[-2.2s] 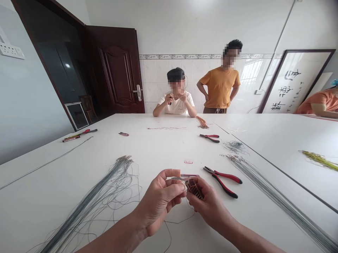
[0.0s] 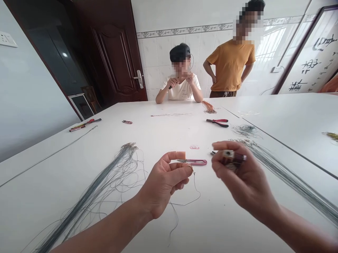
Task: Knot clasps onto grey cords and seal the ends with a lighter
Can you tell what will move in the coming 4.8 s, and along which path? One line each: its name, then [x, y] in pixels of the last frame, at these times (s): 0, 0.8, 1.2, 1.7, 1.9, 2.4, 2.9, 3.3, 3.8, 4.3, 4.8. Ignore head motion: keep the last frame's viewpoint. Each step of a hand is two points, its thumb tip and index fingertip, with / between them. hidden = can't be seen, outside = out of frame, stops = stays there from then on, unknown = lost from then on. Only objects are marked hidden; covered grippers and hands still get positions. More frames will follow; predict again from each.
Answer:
red and gold lighter: [231, 159] [218, 170] [211, 178] [210, 188] [211, 189] [209, 189] [211, 179] [212, 189] [209, 193] stops
grey cord with clasp: [194, 200] [199, 202] [197, 201] [198, 207] [199, 208] [197, 209] [197, 206] [195, 206] [195, 211] stops
left hand: [193, 168]/[184, 156] [198, 172]/[189, 160] [196, 170]/[186, 157] [199, 173]/[189, 161] [200, 174]/[190, 162] [200, 174]/[190, 163] [197, 172]/[188, 160] [197, 170]/[187, 159] [199, 175]/[194, 164] stops
right hand: [217, 162]/[217, 149] [200, 173]/[204, 166] [210, 158]/[202, 180] [207, 169]/[202, 184] [207, 169]/[202, 183] [208, 171]/[202, 183] [213, 161]/[200, 173] [208, 165]/[201, 193] [205, 172]/[204, 200] stops

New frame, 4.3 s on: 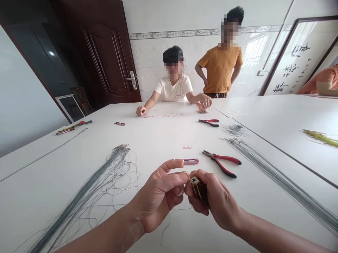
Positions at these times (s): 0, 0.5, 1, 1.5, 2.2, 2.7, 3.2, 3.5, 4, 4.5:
red and gold lighter: [199, 190] [199, 191] [200, 190] [189, 184] [193, 186] stops
grey cord with clasp: [186, 209] [186, 210] [185, 210] [176, 204] [183, 198] [188, 205] [189, 204] [191, 205] [188, 206] [187, 204]
left hand: [187, 176]/[183, 165] [187, 177]/[183, 166] [188, 175]/[184, 165] [183, 169]/[173, 156] [191, 176]/[178, 160] [191, 178]/[179, 158] [195, 181]/[182, 161] [195, 182]/[183, 164] [196, 182]/[181, 159] [194, 178]/[178, 158]
right hand: [195, 173]/[194, 198] [195, 174]/[195, 199] [198, 168]/[193, 194] [186, 185]/[188, 186] [197, 182]/[192, 169] [204, 178]/[199, 162] [201, 187]/[196, 178] [202, 183]/[200, 181] [200, 185]/[199, 183] [197, 178]/[197, 173]

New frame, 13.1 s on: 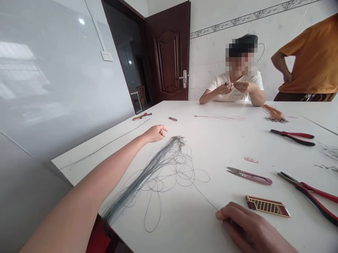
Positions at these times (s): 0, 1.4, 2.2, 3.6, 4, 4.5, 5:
grey cord with clasp: hidden hidden [181, 142] [217, 67] outside outside outside
left hand: [169, 132]/[169, 132] [177, 152]/[184, 147] [193, 135]/[189, 133] [225, 80]/[218, 60] outside outside outside
right hand: [225, 217]/[216, 220] [222, 209]/[214, 212] [225, 211]/[213, 208] [248, 189]/[238, 186] outside outside outside

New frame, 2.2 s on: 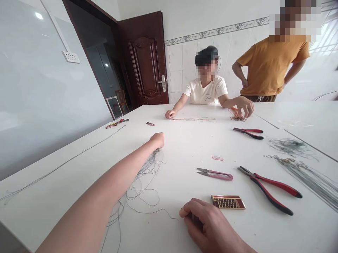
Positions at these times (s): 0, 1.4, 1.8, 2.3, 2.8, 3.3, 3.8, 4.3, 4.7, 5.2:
grey cord with clasp: [157, 150] [168, 79] [277, 147] [273, 159] [287, 154] [284, 154] [287, 159] [286, 154] [287, 152] [276, 156]
left hand: [168, 142]/[165, 140] [178, 90]/[169, 72] [261, 156]/[289, 108] [260, 160]/[307, 145] [280, 153]/[254, 120] [294, 155]/[253, 125] [299, 157]/[253, 127] [279, 151]/[246, 128] [287, 151]/[246, 126] [264, 161]/[255, 130]
right hand: [193, 221]/[181, 220] [206, 196]/[197, 195] [300, 155]/[292, 149] [277, 155]/[285, 149] [315, 152]/outside [298, 159]/[320, 132] [296, 165]/[318, 154] [296, 160]/[332, 151] [305, 161]/[329, 143] [289, 156]/[309, 137]

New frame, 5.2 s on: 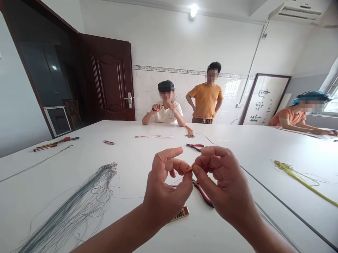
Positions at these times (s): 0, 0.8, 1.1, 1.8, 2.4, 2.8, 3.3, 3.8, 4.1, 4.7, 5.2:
red and gold lighter: [180, 214] [180, 214] [180, 214] [180, 214] [170, 217] [178, 189] [200, 167] [204, 169] [204, 170] [208, 175] [194, 174]
grey cord with clasp: [191, 170] [188, 169] [187, 168] [190, 172] [185, 164] [182, 161] [186, 168] [190, 171] [188, 169] [189, 169] [177, 156]
left hand: [188, 174]/[180, 153] [186, 173]/[175, 152] [186, 174]/[176, 153] [188, 175]/[180, 155] [186, 168]/[174, 149] [180, 163]/[171, 148] [185, 170]/[175, 152] [192, 175]/[182, 156] [189, 170]/[179, 153] [189, 168]/[179, 153] [177, 157]/[168, 145]
right hand: [197, 169]/[201, 157] [194, 172]/[198, 156] [195, 174]/[197, 158] [190, 177]/[194, 158] [179, 224]/[168, 222] [182, 195]/[172, 189] [189, 165]/[191, 156] [193, 169]/[197, 152] [194, 168]/[196, 152] [193, 170]/[197, 157] [191, 161]/[182, 162]

